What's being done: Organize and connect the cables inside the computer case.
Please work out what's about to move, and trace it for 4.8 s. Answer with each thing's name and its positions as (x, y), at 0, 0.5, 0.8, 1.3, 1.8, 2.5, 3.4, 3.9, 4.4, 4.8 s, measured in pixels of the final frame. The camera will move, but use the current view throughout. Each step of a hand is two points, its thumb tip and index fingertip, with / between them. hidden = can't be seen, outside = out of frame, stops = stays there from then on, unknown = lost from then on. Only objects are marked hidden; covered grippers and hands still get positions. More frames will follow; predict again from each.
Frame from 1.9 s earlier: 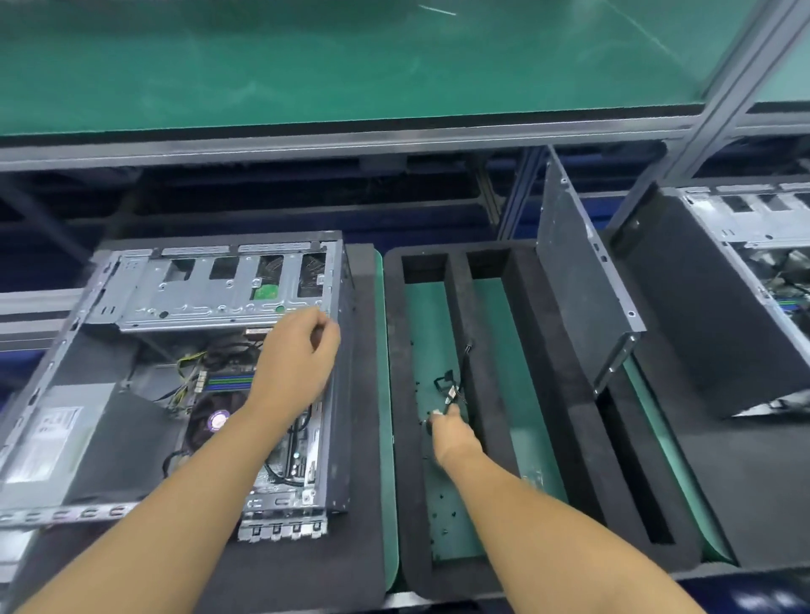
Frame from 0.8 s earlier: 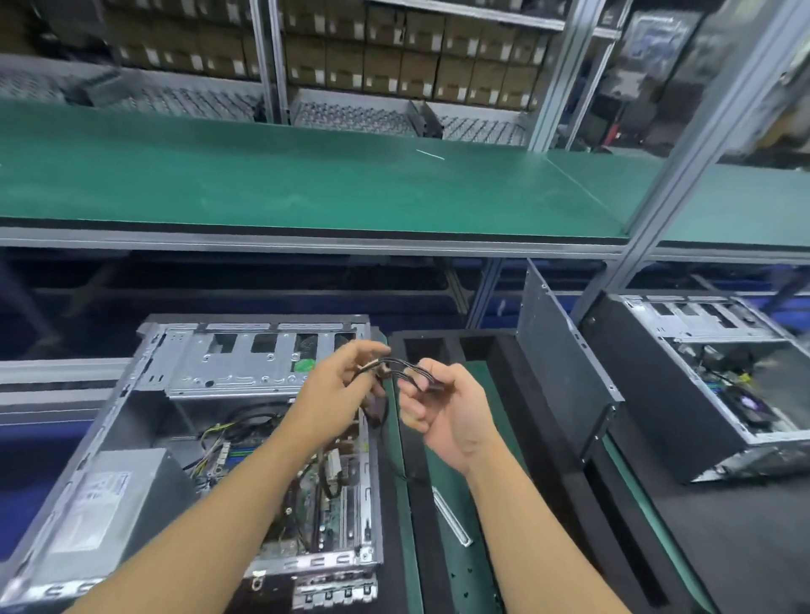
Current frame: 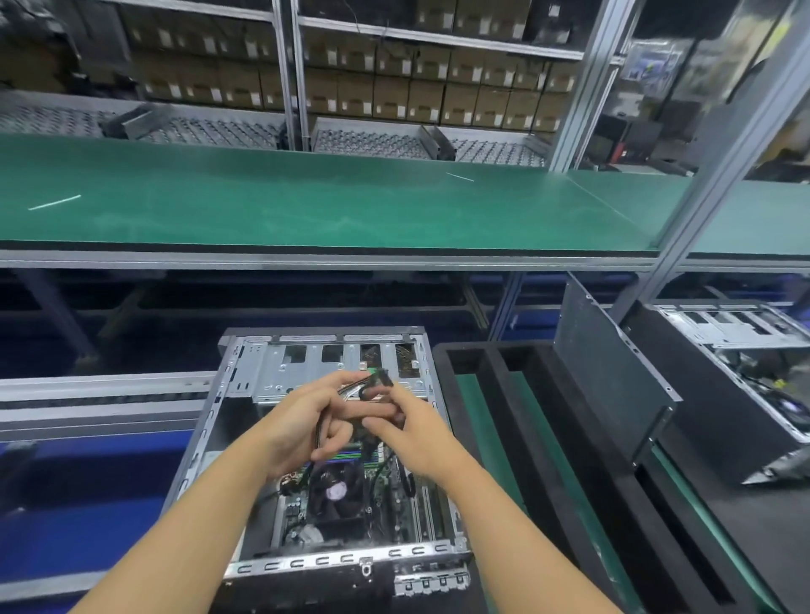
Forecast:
black power cable with connectors: (367, 384) (363, 381) (365, 387) (385, 392) (388, 375) (378, 372) (368, 362) (367, 363) (370, 379) (374, 386)
left hand: (340, 409)/(370, 381) (302, 363)/(305, 376) (300, 380)/(301, 394) (302, 394)/(306, 411) (333, 393)/(358, 403) (327, 385)/(342, 380) (320, 389)/(333, 381) (333, 394)/(337, 379) (357, 402)/(346, 387) (356, 402)/(346, 372)
right hand: (366, 419)/(361, 400) (433, 402)/(422, 400) (442, 399)/(430, 397) (457, 394)/(455, 369) (455, 378)/(453, 362) (435, 389)/(437, 380) (418, 378)/(427, 353) (418, 371)/(419, 360) (423, 371)/(422, 365) (416, 375)/(418, 365)

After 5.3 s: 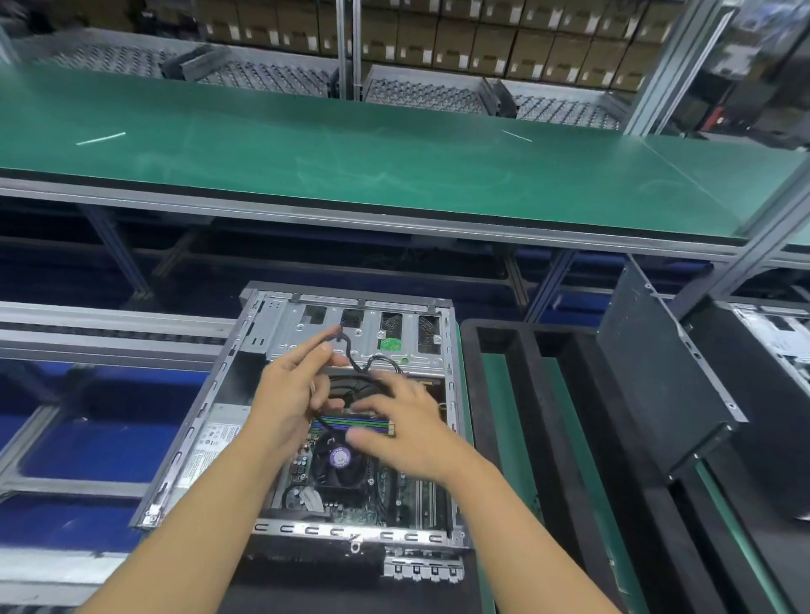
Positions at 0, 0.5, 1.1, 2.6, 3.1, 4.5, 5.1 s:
black power cable with connectors: (361, 368) (333, 368) (358, 463) (404, 427) stops
left hand: (330, 346)/(341, 330) (267, 341)/(277, 337) (323, 353)/(319, 377) (407, 422)/(409, 441) (406, 419)/(413, 426) (420, 392)/(421, 404) (411, 401)/(417, 401)
right hand: (347, 431)/(351, 401) (383, 429)/(373, 436) (451, 356)/(441, 336) (414, 419)/(415, 413) (420, 414)/(428, 402) (422, 406)/(417, 406) (416, 413)/(408, 413)

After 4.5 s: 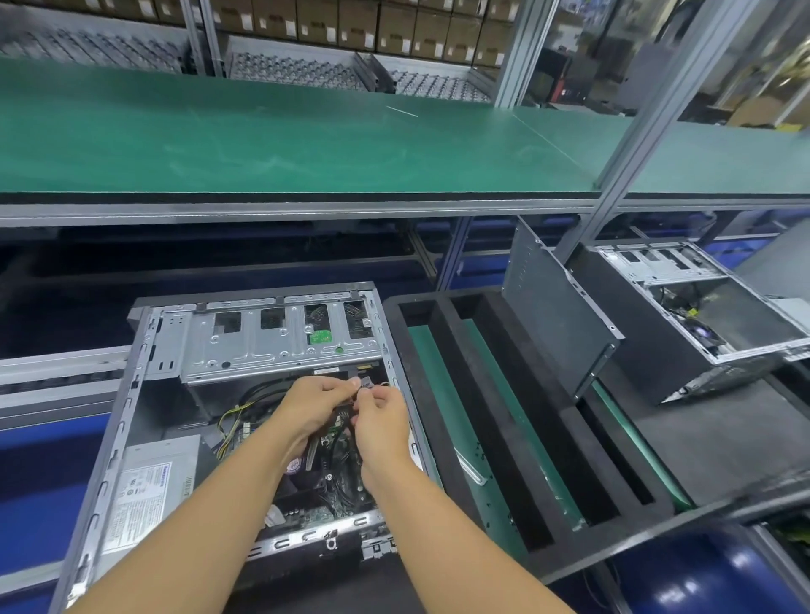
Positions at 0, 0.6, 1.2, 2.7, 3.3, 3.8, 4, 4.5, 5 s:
black power cable with connectors: (351, 408) (346, 412) (353, 417) (348, 418) (346, 416) (348, 416) (346, 415) (331, 413) (287, 418)
left hand: (361, 375)/(365, 387) (353, 387)/(358, 386) (372, 378)/(370, 389) (362, 381)/(360, 391) (358, 380)/(358, 384) (359, 381)/(358, 384) (358, 382)/(358, 385) (325, 366)/(345, 391) (260, 394)/(282, 401)
right hand: (366, 389)/(361, 390) (360, 397)/(352, 399) (369, 394)/(363, 389) (362, 385)/(356, 383) (360, 378)/(354, 381) (362, 375)/(355, 378) (362, 370)/(350, 380) (367, 388)/(372, 394) (297, 434)/(295, 420)

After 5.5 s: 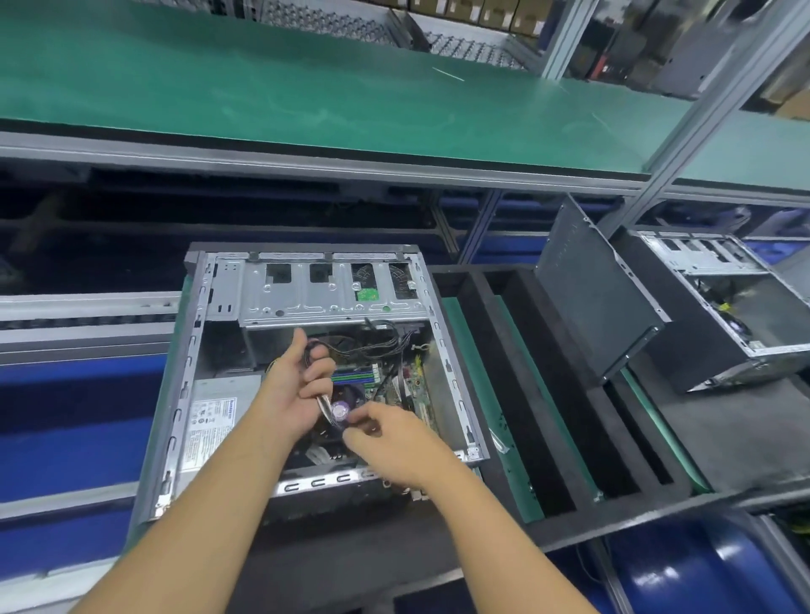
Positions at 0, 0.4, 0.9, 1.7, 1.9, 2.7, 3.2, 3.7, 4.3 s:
black power cable with connectors: (327, 354) (341, 327) (369, 325) (349, 314) (344, 322) (343, 327) stops
left hand: (303, 328)/(319, 351) (292, 319)/(305, 328) (336, 331)/(337, 326) (311, 342)/(337, 334) (306, 349)/(322, 344) (309, 363)/(317, 355) (309, 367)/(316, 354) stops
right hand: (348, 432)/(343, 421) (374, 393)/(371, 425) (349, 386)/(340, 395) (362, 363)/(354, 351) (368, 350)/(360, 360) unknown

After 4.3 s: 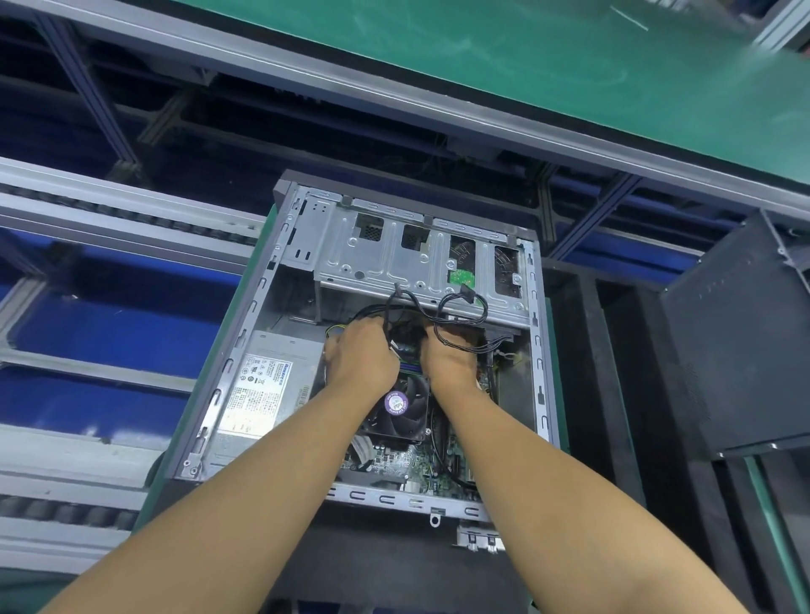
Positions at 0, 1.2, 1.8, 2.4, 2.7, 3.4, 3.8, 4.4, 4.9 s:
black power cable with connectors: (427, 313) (433, 321) (433, 321) (433, 321) (433, 321) (409, 325) (428, 331) (411, 331) (416, 331)
left hand: (373, 347)/(384, 329) (412, 368)/(379, 385) (416, 379)/(379, 392) (419, 377)/(386, 387) (415, 382)/(377, 389) (394, 362)/(385, 350) (445, 349)/(440, 335) (400, 333)/(402, 320) (205, 368)/(247, 349)
right hand: (440, 338)/(427, 332) (448, 457)/(436, 429) (445, 452)/(431, 445) (440, 455)/(432, 447) (451, 466)/(431, 455) (427, 424)/(403, 371) (434, 428)/(405, 381) (425, 389)/(412, 364) (254, 382)/(221, 394)

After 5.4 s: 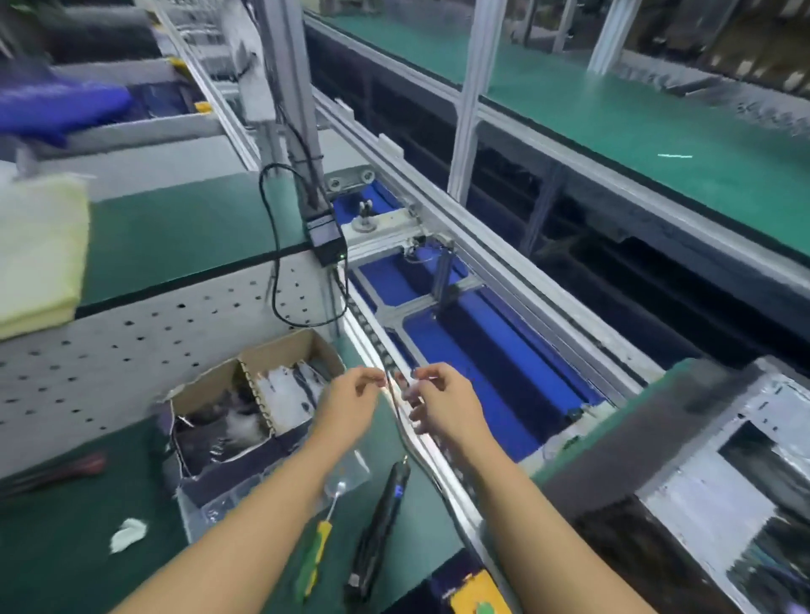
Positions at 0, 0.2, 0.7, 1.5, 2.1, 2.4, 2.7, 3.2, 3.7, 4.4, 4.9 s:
white zip tie: hidden hidden hidden (318, 356) (510, 364) (782, 495) outside outside outside outside outside
left hand: (370, 384)/(385, 376) (309, 386)/(321, 382) (284, 403)/(289, 406) (315, 370)/(315, 366) (519, 376)/(520, 372) (757, 453)/(764, 451) outside outside outside outside outside
right hand: (424, 389)/(412, 379) (370, 388)/(357, 378) (349, 389)/(338, 382) (355, 384)/(348, 376) (523, 413)/(514, 388) (771, 499)/(771, 481) outside outside outside outside outside

